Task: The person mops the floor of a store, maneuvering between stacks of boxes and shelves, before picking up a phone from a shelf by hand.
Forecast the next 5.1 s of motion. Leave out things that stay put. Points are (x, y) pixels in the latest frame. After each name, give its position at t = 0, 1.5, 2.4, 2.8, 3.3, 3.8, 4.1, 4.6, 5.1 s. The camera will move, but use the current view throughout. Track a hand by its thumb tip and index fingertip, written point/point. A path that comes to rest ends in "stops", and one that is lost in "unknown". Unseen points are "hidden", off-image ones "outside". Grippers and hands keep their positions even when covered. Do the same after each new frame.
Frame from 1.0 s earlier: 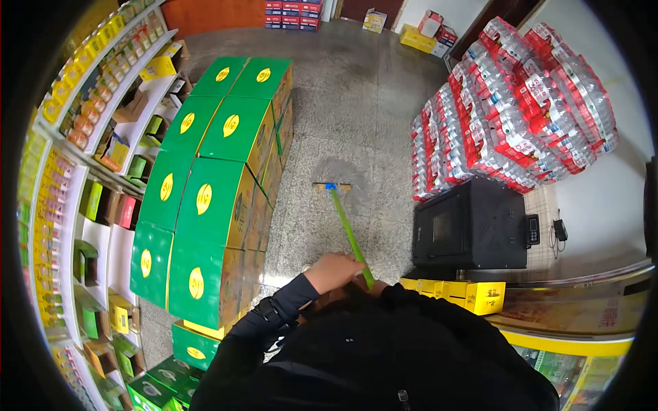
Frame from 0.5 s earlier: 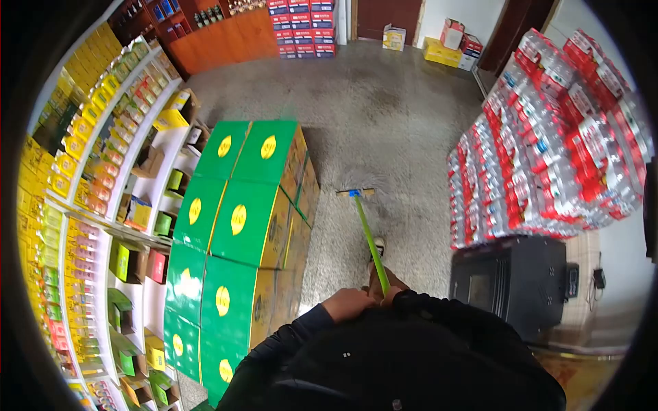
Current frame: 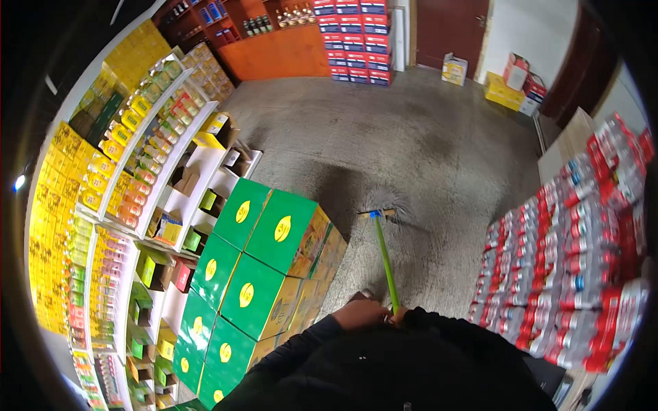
string mop with green handle: (383, 250) (337, 45) (284, 49) (269, 40) (252, 38) (224, 52) (211, 50) (198, 43) (193, 42)
left hand: (379, 319)/(384, 315) (341, 89)/(341, 90) (274, 71)/(274, 73) (285, 80)/(285, 83) (268, 61)/(269, 63) (241, 80)/(241, 82) (229, 78)/(230, 80) (222, 81)/(222, 83) (204, 69)/(204, 71)
right hand: (386, 320)/(389, 317) (370, 90)/(372, 92) (322, 69)/(325, 70) (301, 57)/(303, 59) (282, 49)/(283, 51) (254, 58)/(257, 59) (235, 60)/(237, 59) (215, 54)/(215, 55) (203, 37)/(202, 41)

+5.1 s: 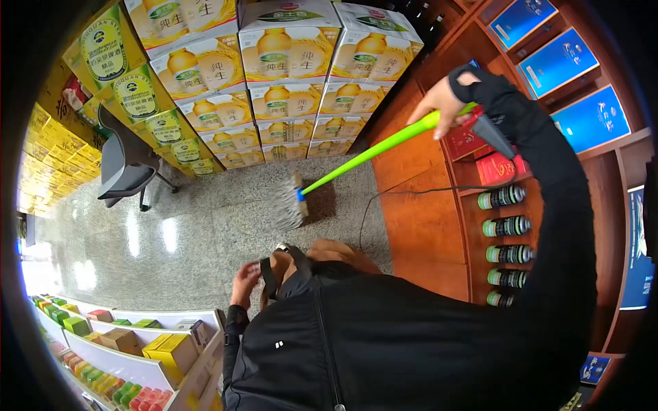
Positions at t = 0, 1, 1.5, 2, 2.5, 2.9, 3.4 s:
string mop with green handle: (350, 166) (431, 112) (457, 95) (457, 95) hidden hidden hidden
left hand: (259, 272)/(258, 263) (498, 115)/(518, 110) (505, 88)/(523, 86) (465, 277)/(565, 270) unknown
right hand: (441, 140)/(413, 126) (451, 110)/(452, 111) (410, 126)/(407, 124) (247, 157)/(229, 160) unknown

